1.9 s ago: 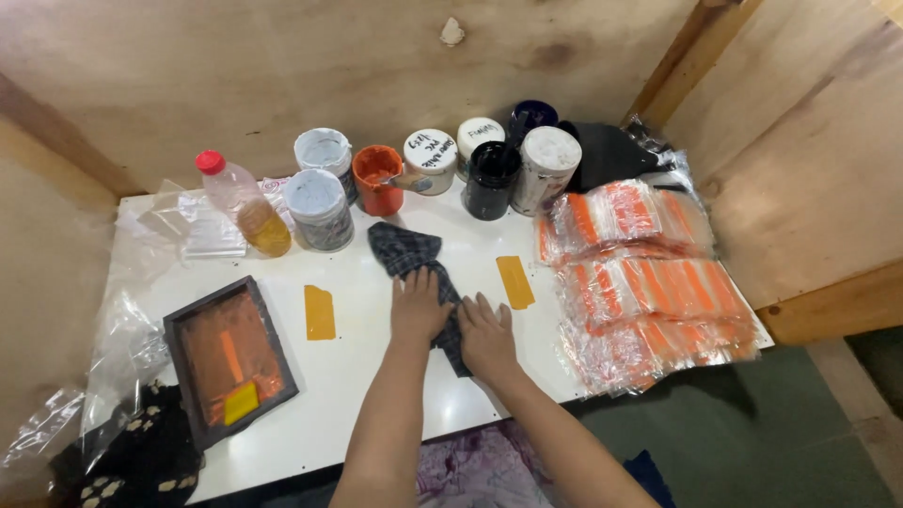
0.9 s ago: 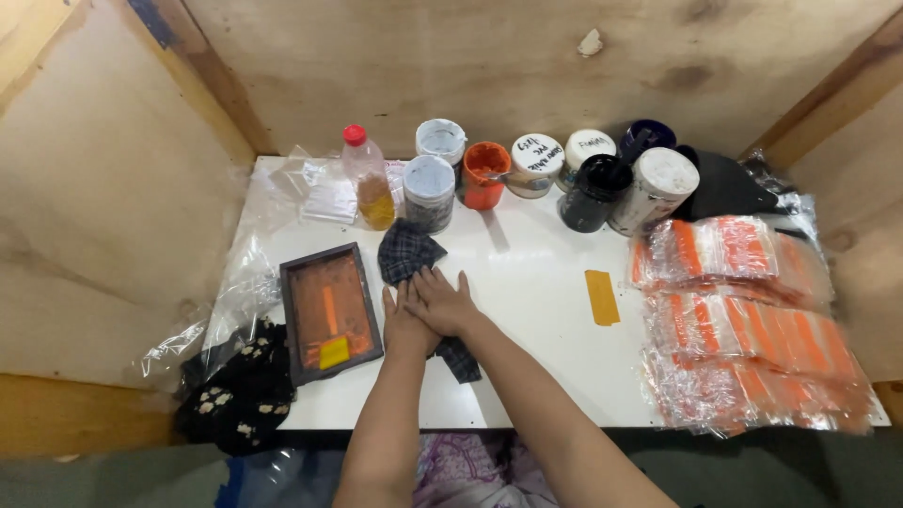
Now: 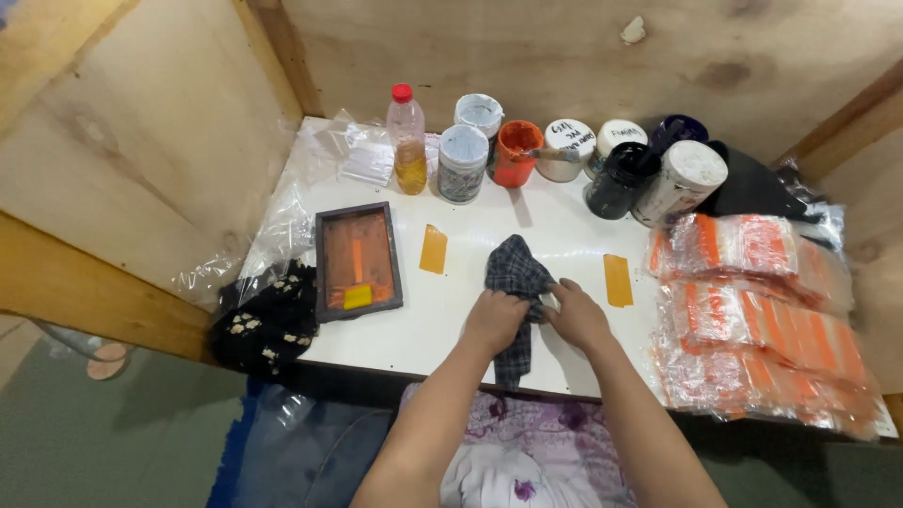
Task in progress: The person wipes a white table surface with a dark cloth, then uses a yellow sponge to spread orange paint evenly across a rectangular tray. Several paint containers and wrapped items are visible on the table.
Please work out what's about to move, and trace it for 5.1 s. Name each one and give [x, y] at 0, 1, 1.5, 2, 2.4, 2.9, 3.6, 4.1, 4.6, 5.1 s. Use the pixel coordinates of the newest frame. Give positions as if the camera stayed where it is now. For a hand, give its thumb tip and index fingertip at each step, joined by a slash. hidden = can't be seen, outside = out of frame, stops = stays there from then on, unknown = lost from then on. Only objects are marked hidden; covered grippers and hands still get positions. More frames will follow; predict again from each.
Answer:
dark plaid cloth: [516, 294] [415, 220] stops
clear plastic strip: [212, 274] [212, 274] [221, 274] [260, 271] [258, 275] [261, 249] [294, 245] [306, 238] [340, 225] [485, 240]
left hand: [520, 314]/[525, 309] [282, 265]/[247, 280] [252, 276]/[222, 286] [286, 273]/[268, 270] [239, 284]/[219, 292] [253, 266]/[238, 266] [296, 278]/[296, 275] [282, 256]/[271, 265] [339, 237]/[333, 217] [435, 265]/[437, 252]
right hand: [544, 310]/[548, 287] [431, 266]/[428, 247] [487, 276]/[486, 259] [441, 275]/[436, 258] [292, 303]/[275, 277] [293, 281]/[286, 263] [319, 252]/[322, 233] [328, 241]/[343, 229] [359, 233]/[346, 234] [534, 233]/[544, 225]

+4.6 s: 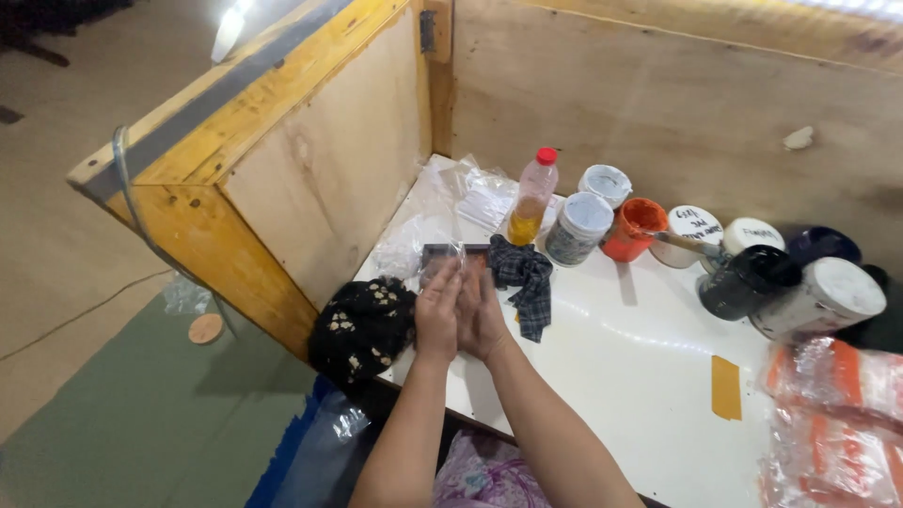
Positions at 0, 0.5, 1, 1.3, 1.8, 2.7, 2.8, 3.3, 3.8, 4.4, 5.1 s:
dark plaid cloth: [525, 279] [525, 279] [525, 279] [525, 279] [525, 279] [525, 279] [520, 268] [558, 270] [725, 423] [681, 417] [772, 424]
clear plastic strip: [454, 262] [588, 309] [638, 354] [631, 352] [635, 357] [619, 347] [613, 345] [627, 345] [645, 353] [641, 358] [635, 354]
left hand: [459, 276]/[454, 255] [534, 322]/[536, 309] [572, 356]/[564, 342] [577, 355]/[574, 334] [596, 376]/[582, 350] [583, 345]/[586, 329] [552, 315]/[545, 284] [539, 280]/[535, 262] [611, 345]/[609, 327] [600, 371]/[600, 354] [593, 329]/[594, 319]
right hand: [466, 272]/[454, 270] [640, 314]/[650, 308] [711, 387]/[748, 384] [689, 388]/[697, 377] [664, 394]/[680, 383] [639, 361]/[653, 351] [661, 363]/[681, 352] [665, 369]/[672, 346] [731, 379]/[738, 367] [626, 393]/[629, 379] [715, 368]/[720, 379]

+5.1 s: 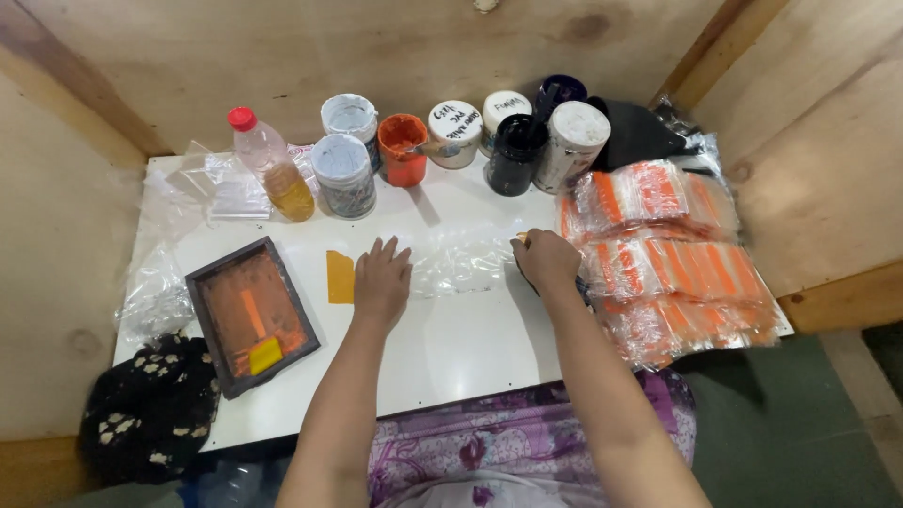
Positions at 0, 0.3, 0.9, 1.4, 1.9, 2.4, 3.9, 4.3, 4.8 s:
dark plaid cloth: [556, 278] [560, 273] [442, 309] [539, 277] [539, 300] [539, 300] [552, 293] [433, 290] [468, 247]
clear plastic strip: [457, 264] [457, 263] [455, 251] [452, 245] [436, 243] [400, 283] [437, 262] [437, 254] [418, 263]
left hand: [408, 264]/[408, 252] [414, 299]/[411, 287] [394, 261]/[391, 268] [391, 265]/[389, 269] [386, 279]/[388, 279] [374, 279]/[377, 284] [408, 306]/[400, 291] [406, 307]/[395, 283] [399, 314]/[391, 292]
right hand: [519, 242]/[528, 248] [519, 279]/[518, 261] [405, 355]/[396, 326] [487, 280]/[506, 255] [493, 256]/[492, 251] [441, 259]/[445, 215] [503, 291]/[498, 274] [391, 286]/[379, 262] [422, 255]/[419, 236]

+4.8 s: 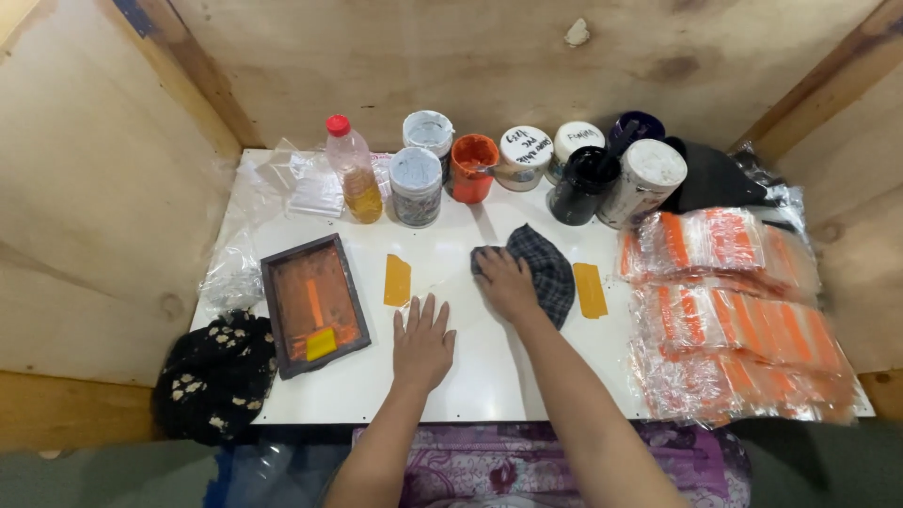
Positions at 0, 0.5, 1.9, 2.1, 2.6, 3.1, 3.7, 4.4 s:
dark plaid cloth: [531, 274] [554, 283] [579, 260] [594, 303] [548, 335] [610, 317] [610, 317] [592, 314]
clear plastic strip: [476, 282] [474, 287] [471, 289] [478, 289] [478, 286] [468, 288] [459, 290] [468, 251]
left hand: [453, 330]/[446, 306] [461, 335]/[453, 324] [446, 343]/[438, 331] [447, 340]/[439, 329] [419, 309]/[416, 298] [413, 307]/[407, 295] [407, 290]/[409, 280] [424, 274]/[425, 271]
right hand: [478, 275]/[477, 256] [520, 252]/[519, 233] [529, 252]/[538, 231] [543, 282]/[565, 266] [491, 331]/[496, 307] [522, 260]/[533, 237] [513, 264]/[515, 257] [523, 311]/[534, 289]

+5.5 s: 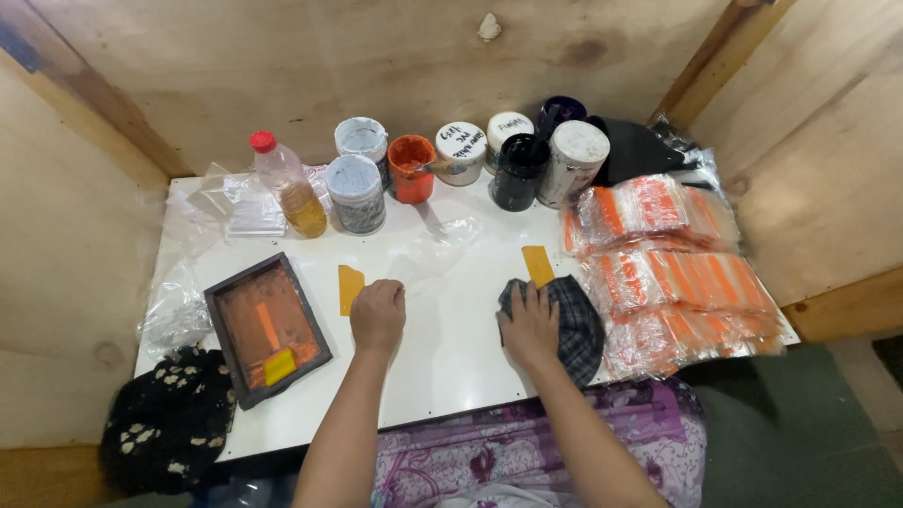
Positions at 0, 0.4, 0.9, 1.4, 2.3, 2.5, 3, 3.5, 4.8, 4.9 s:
dark plaid cloth: [559, 325] [488, 332] [488, 332] [498, 329] [464, 299] [517, 303] [478, 306] [457, 303] [590, 354] [590, 354]
clear plastic strip: [435, 250] [450, 275] [437, 250] [450, 262] [441, 264] [440, 269] [438, 269] [446, 267] stops
left hand: [396, 291]/[399, 291] [418, 323]/[423, 325] [380, 278]/[388, 279] [402, 301]/[397, 287] [387, 316]/[389, 298] [387, 318]/[390, 299] [378, 314]/[380, 293] [379, 314]/[381, 298] [428, 330]/[411, 304] [425, 329]/[407, 305]
right hand: [499, 312]/[515, 288] [462, 257]/[456, 272] [494, 230]/[502, 227] [473, 303]/[490, 274] [417, 309]/[411, 288] [466, 300]/[466, 279] [454, 290]/[444, 268] [423, 309]/[405, 290] [492, 297]/[507, 272] [498, 301]/[515, 276]

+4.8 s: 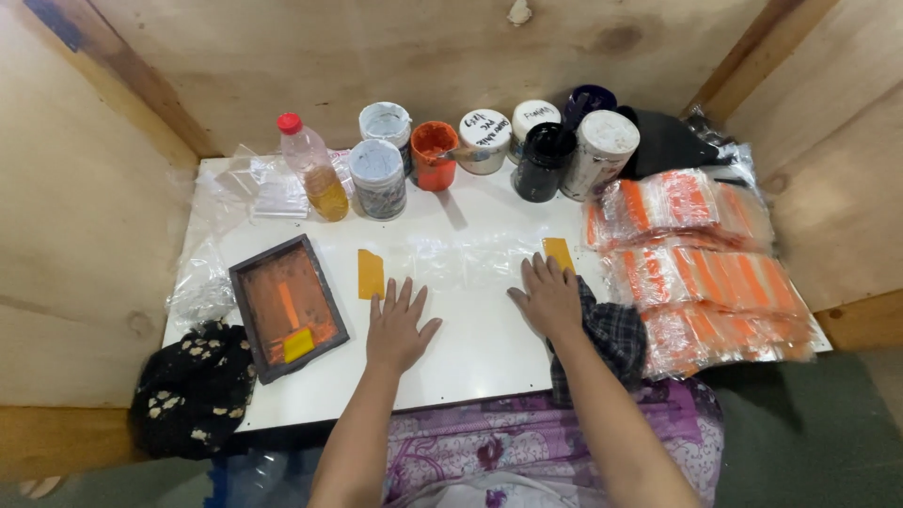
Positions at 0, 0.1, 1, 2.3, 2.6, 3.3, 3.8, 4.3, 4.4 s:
dark plaid cloth: [602, 343] [602, 343] [602, 343] [499, 345] [510, 342] stops
left hand: [441, 317]/[425, 291] [438, 316]/[422, 291] [427, 310]/[409, 297] [475, 304]/[484, 303] [469, 307]/[472, 317] [485, 312]/[479, 319] [491, 323]/[478, 315] [490, 308]/[479, 321] [488, 309]/[480, 322]
right hand: [507, 288]/[523, 264] [513, 292]/[532, 268] [519, 289]/[535, 275] [487, 300]/[488, 284] [476, 310]/[484, 309] stops

